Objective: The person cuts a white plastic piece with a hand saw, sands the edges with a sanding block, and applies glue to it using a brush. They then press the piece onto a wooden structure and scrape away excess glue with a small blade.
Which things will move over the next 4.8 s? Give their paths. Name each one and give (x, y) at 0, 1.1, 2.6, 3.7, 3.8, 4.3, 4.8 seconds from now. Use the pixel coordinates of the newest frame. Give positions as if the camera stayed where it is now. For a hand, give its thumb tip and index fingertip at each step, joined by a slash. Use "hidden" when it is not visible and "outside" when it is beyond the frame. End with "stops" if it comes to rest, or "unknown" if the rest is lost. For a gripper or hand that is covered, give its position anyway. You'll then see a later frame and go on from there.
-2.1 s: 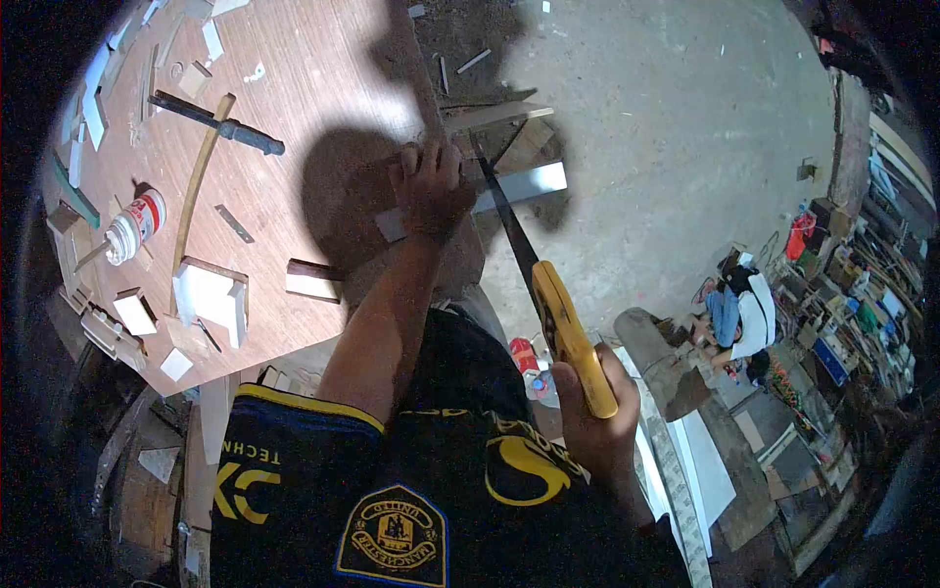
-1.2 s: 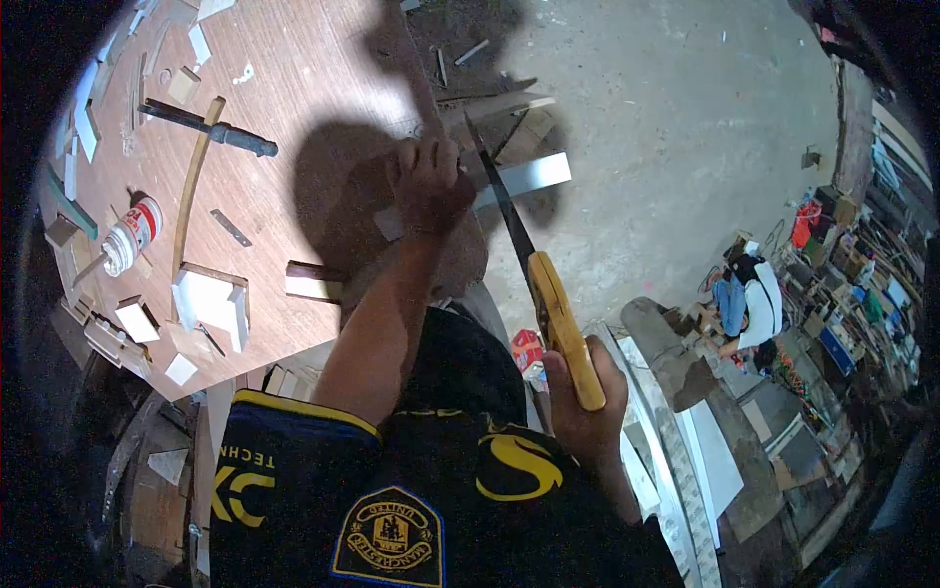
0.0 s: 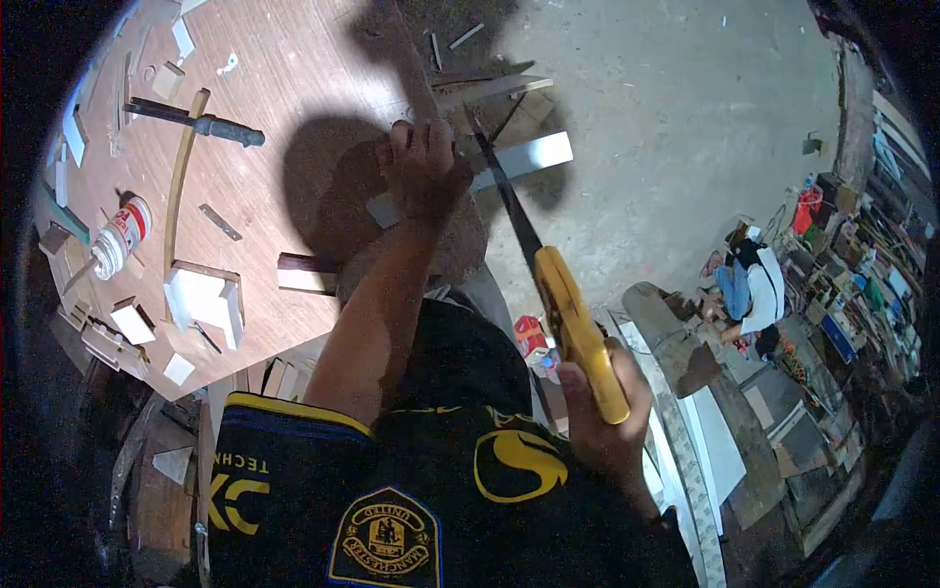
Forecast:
hand saw with yellow handle: (546, 265) (541, 245) (557, 270) (547, 263) (531, 238) (555, 281) (544, 257)
right hand: (565, 365)/(574, 354) (561, 341)/(572, 336) (568, 359)/(592, 356) (546, 348)/(568, 342) (534, 328)/(559, 315) (557, 374)/(585, 365) (549, 352)/(571, 335)

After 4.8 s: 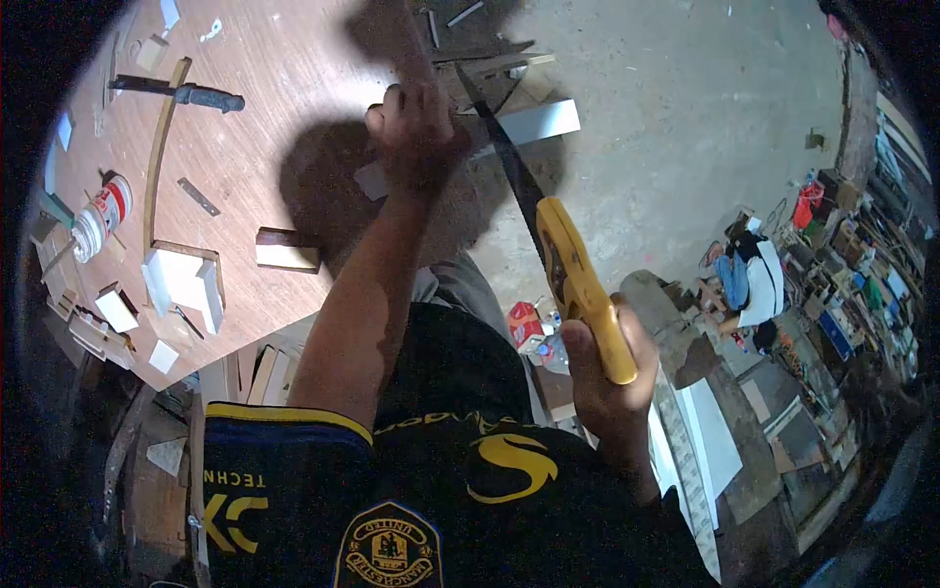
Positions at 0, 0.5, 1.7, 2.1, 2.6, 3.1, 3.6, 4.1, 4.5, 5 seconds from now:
hand saw with yellow handle: (549, 223) (572, 260) (552, 226) (567, 251) (534, 191) (571, 253) (557, 238) (557, 230) (537, 209) (562, 234)
right hand: (554, 334)/(579, 314) (585, 371)/(596, 356) (551, 336)/(577, 316) (573, 363)/(602, 348) (537, 293)/(553, 278) (587, 365)/(600, 359) (582, 359)/(594, 353) (578, 340)/(588, 337) (546, 314)/(559, 305) (578, 335)/(590, 320)

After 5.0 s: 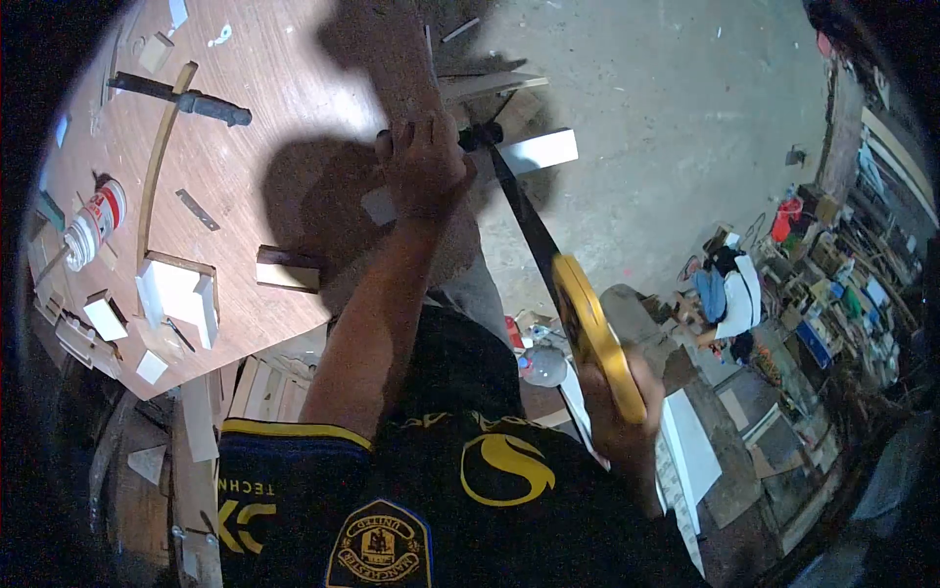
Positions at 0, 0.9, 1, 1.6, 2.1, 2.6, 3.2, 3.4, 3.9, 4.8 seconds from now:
hand saw with yellow handle: (564, 272) (551, 229) (559, 231) (575, 235) (543, 220) (540, 211) (550, 252) (563, 292) (559, 278) (540, 246)
left hand: (456, 145)/(440, 114) (466, 144)/(447, 128) (461, 142)/(442, 126) (544, 96)/(538, 78) (564, 169)/(538, 145) (568, 164)/(540, 141) (567, 162)/(545, 140) (565, 161)/(545, 138) (567, 158)/(551, 136) (564, 155)/(551, 133)
right hand: (577, 362)/(587, 348) (552, 334)/(564, 336) (553, 330)/(569, 335) (536, 354)/(559, 339) (543, 357)/(566, 349) (552, 339)/(576, 341) (544, 399)/(581, 382) (568, 430)/(580, 402) (561, 418)/(586, 404) (528, 379)/(570, 375)

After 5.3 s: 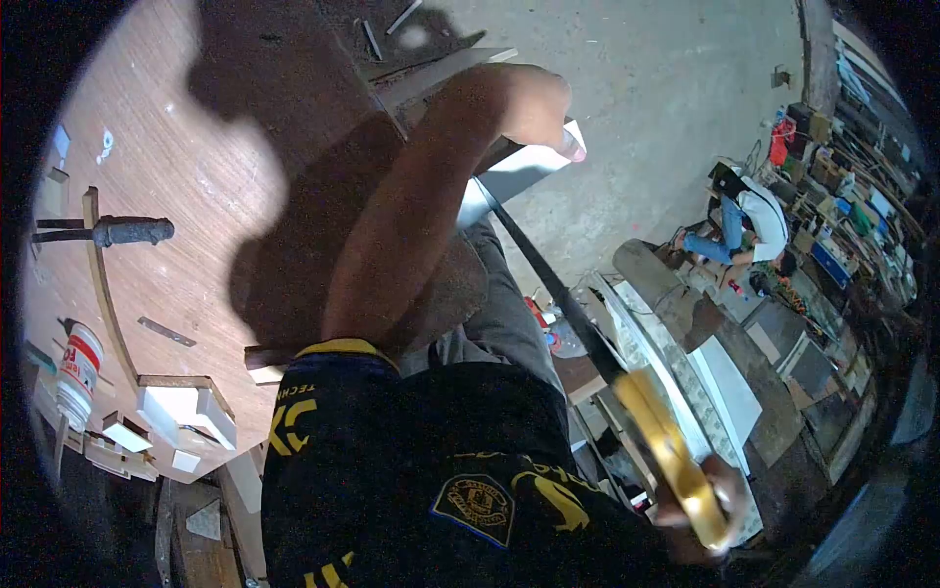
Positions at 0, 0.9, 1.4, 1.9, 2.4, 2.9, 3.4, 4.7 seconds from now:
hand saw with yellow handle: (623, 379) (671, 334) (687, 393) outside (189, 299) (164, 199) (159, 405) (159, 405)
white plastic piece: (535, 162) (576, 93) (458, 14) outside (306, 559) (352, 548) outside outside
sanding block: (267, 365) (267, 365) (267, 365) (267, 365) (267, 365) (267, 365) (252, 406) outside
left hand: (571, 153)/(539, 123) (616, 73)/(566, 65) outside unknown
right hand: (632, 533)/(647, 493) (674, 441)/(681, 443) (676, 440)/(680, 445) (514, 468)/(530, 450) (331, 300)/(330, 287) (294, 260)/(273, 233) (269, 432)/(224, 424) outside

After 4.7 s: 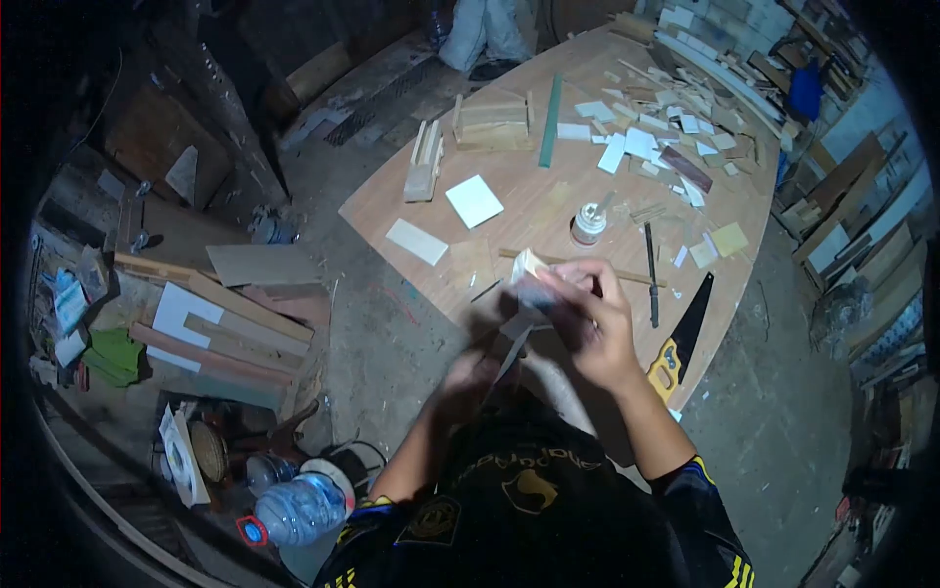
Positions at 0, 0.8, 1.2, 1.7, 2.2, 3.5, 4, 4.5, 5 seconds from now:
white plastic piece: (514, 347) (498, 352) (499, 335) (504, 342) (493, 355) (509, 327) (489, 350) (499, 331) (485, 352)
sanding block: (535, 279) (535, 331) (558, 331) (555, 339) (538, 346) (549, 289) (525, 308) (529, 291) (519, 316)
left hand: (484, 354)/(522, 349) (527, 370)/(527, 339) (526, 353)/(505, 315) (529, 358)/(515, 325) (519, 379)/(517, 346) (505, 335)/(520, 332) (475, 341)/(506, 334) (470, 326)/(516, 329) (493, 349)/(505, 343)
right hand: (542, 341)/(547, 298) (552, 350)/(545, 300) (562, 341)/(563, 316) (571, 349)/(569, 333) (546, 368)/(537, 353) (561, 320)/(558, 278) (543, 349)/(528, 313) (540, 325)/(529, 295) (536, 349)/(519, 318)

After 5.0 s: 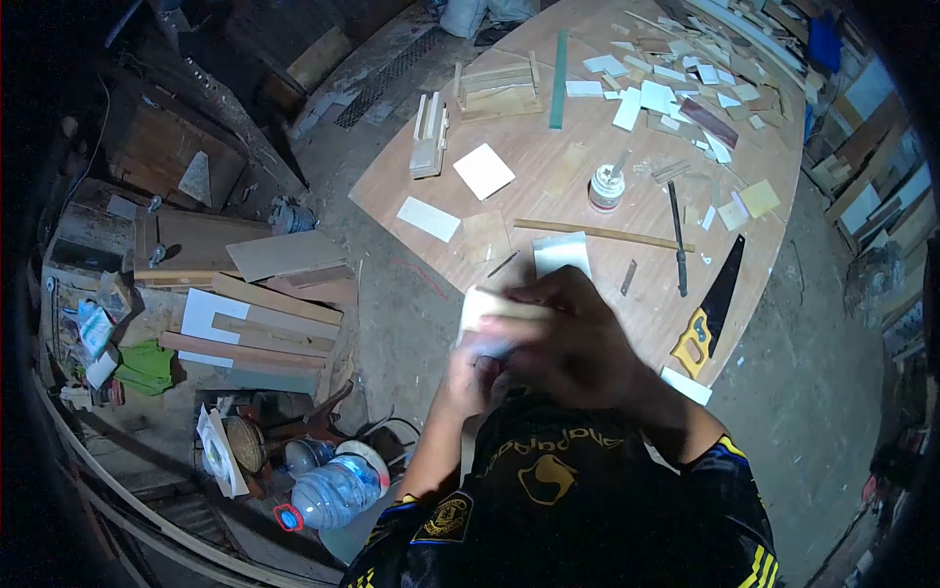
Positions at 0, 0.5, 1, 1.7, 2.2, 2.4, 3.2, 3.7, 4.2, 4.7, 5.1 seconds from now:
white plastic piece: (485, 344) (490, 338) (493, 330) (434, 307) (441, 312) (449, 312) (448, 313) (458, 332) (431, 308) (496, 314) (515, 328)
sanding block: (505, 315) (503, 303) (503, 297) (547, 271) (513, 264) (513, 246) (499, 343) (548, 280) (530, 285) (547, 269) (550, 280)
left hand: (492, 342)/(507, 332) (492, 346)/(502, 326) (483, 333)/(508, 323) (395, 294)/(426, 282) (393, 317)/(427, 293) (404, 312)/(440, 285) (413, 320)/(459, 293) (430, 307)/(470, 277) (398, 290)/(421, 272) (499, 338)/(477, 324) (537, 374)/(521, 314)
right hand: (522, 353)/(499, 322) (521, 352)/(503, 323) (518, 337)/(492, 312) (566, 284)/(551, 261) (515, 309)/(510, 264) (514, 289)/(516, 249) (513, 357)/(516, 308) (568, 328)/(565, 270) (553, 325)/(542, 278) (580, 275)/(551, 252) (566, 286)/(551, 264)

